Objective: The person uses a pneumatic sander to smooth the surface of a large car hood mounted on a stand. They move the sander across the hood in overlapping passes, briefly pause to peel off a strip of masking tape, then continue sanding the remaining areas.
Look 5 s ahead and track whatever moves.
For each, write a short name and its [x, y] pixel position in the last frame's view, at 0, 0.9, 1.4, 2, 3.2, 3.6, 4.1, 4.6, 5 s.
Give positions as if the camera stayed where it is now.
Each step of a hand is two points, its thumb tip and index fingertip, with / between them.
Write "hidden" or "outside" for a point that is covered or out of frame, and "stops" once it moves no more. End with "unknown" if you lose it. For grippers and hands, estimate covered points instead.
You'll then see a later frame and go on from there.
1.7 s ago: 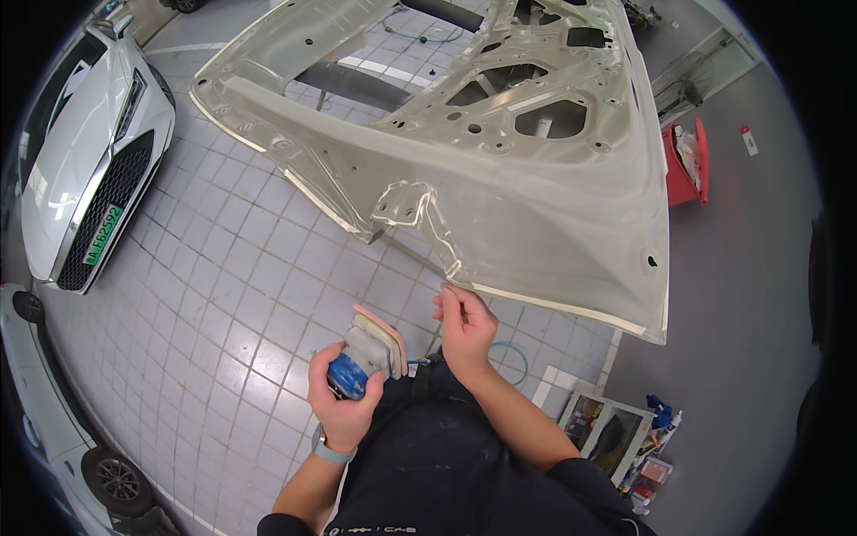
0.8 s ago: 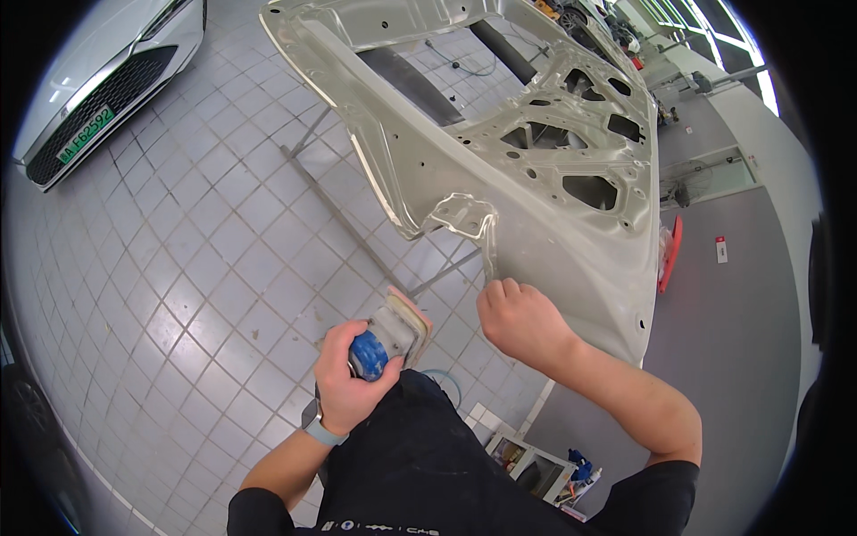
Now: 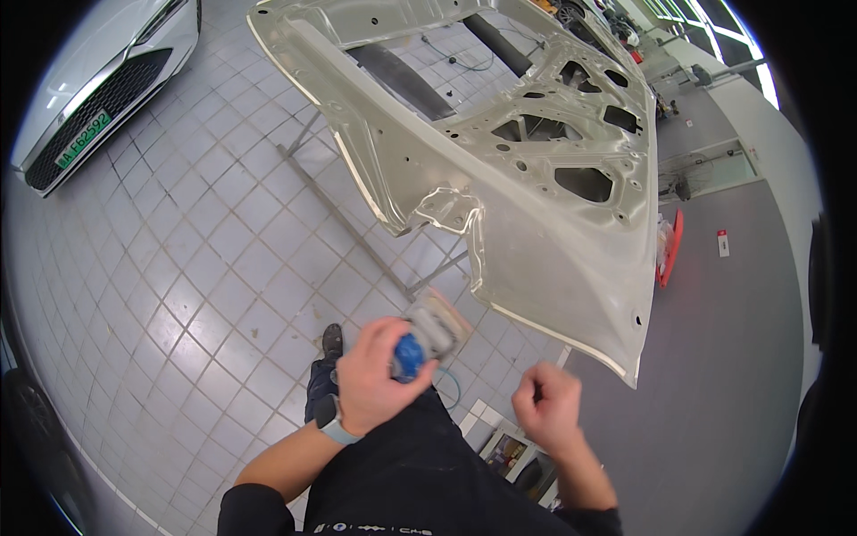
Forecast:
blue and gray pneumatic sander: [426, 338] [466, 333] [487, 328] [516, 361] [624, 398] [592, 389] [580, 382] [591, 384] [504, 336]
blue air hose: hidden [323, 382] [327, 389] [353, 383] [503, 400] [344, 412] [370, 384] [402, 382] [398, 380]
left hand: [430, 363]/[410, 328] [464, 365]/[464, 325] [482, 364]/[484, 324] [502, 390]/[505, 344] [604, 418]/[635, 398] [593, 394]/[594, 383] [587, 383]/[581, 372] [579, 395]/[598, 382] [503, 351]/[498, 327]
right hand: [514, 386]/[520, 388] [441, 424]/[443, 421] [437, 420]/[445, 426] [434, 402]/[439, 383] [426, 433]/[420, 395] [381, 428]/[371, 416] [406, 398]/[403, 395] [441, 394]/[440, 392] [427, 392]/[431, 394]

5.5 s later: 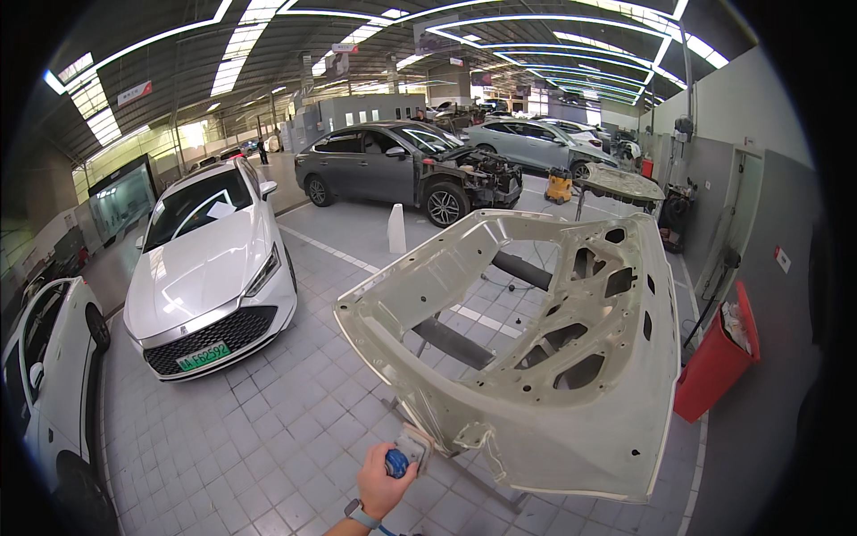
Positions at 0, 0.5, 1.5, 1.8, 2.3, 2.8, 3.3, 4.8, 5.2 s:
blue air hose: [386, 529] [390, 530] [399, 532] [399, 532] hidden hidden hidden outside outside
left hand: [417, 466]/[395, 449] [409, 468]/[383, 449] [413, 457]/[388, 441] [413, 457]/[389, 442] [416, 455]/[392, 442] [423, 447]/[402, 437] [424, 449]/[400, 438] [417, 453]/[395, 438] [417, 452]/[395, 437]

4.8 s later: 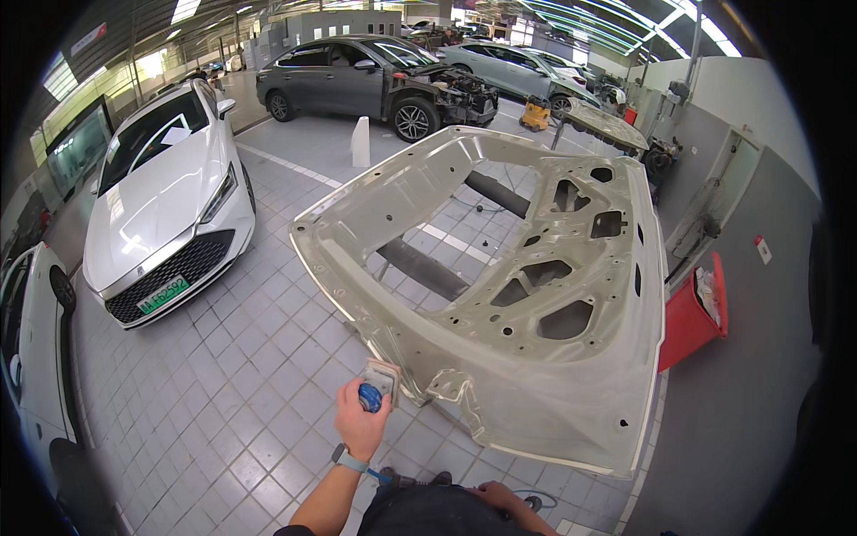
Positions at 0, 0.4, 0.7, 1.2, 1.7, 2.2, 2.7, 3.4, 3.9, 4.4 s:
blue and gray pneumatic sander: [376, 389] [376, 387] [378, 391] [403, 406] [396, 398] [372, 355] [350, 308] [359, 332] [318, 288] [293, 243]
blue air hose: [415, 484] [415, 482] [433, 486] [466, 492] [437, 486] [388, 477] [318, 439] [347, 450] [325, 424] [279, 384]
left hand: [386, 399]/[362, 382] [386, 397]/[361, 381] [389, 399]/[366, 384] [410, 415]/[388, 399] [404, 410]/[382, 394] [377, 369]/[363, 348] [353, 325]/[349, 298] [362, 344]/[356, 318] [323, 297]/[315, 275] [296, 253]/[292, 237]
right hand: [465, 491]/[477, 497] [463, 490]/[475, 496] [465, 503]/[477, 508] [476, 497]/[489, 503] [466, 487]/[480, 491] [409, 481]/[422, 483] [331, 447]/[350, 454] [355, 461]/[377, 469] [337, 432]/[359, 442] [283, 390]/[299, 409]

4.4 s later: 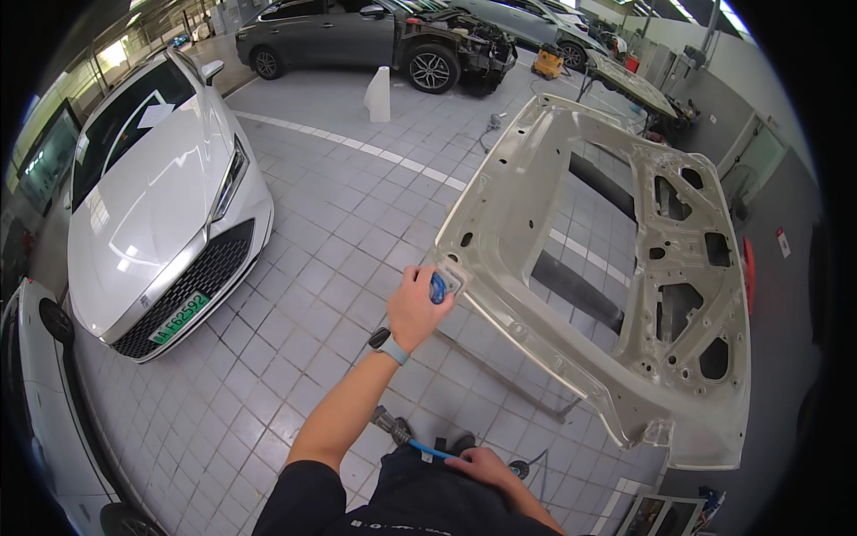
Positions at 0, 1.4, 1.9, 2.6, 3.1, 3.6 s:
blue and gray pneumatic sander: [443, 283] [455, 209] [493, 158] [526, 113] [535, 102] [529, 108]
blue air hose: [431, 450] [356, 299] [388, 215] [438, 146] [449, 125] [453, 116]
left hand: [452, 298]/[439, 274] [448, 218]/[460, 199] [487, 161]/[497, 150] [523, 117]/[529, 109] [533, 105]/[538, 98] [526, 110]/[536, 104]
right hand: [448, 462]/[462, 469] [361, 306]/[373, 327] [389, 224]/[391, 241] [435, 147]/[432, 162] [445, 126]/[442, 140] [453, 119]/[449, 133]

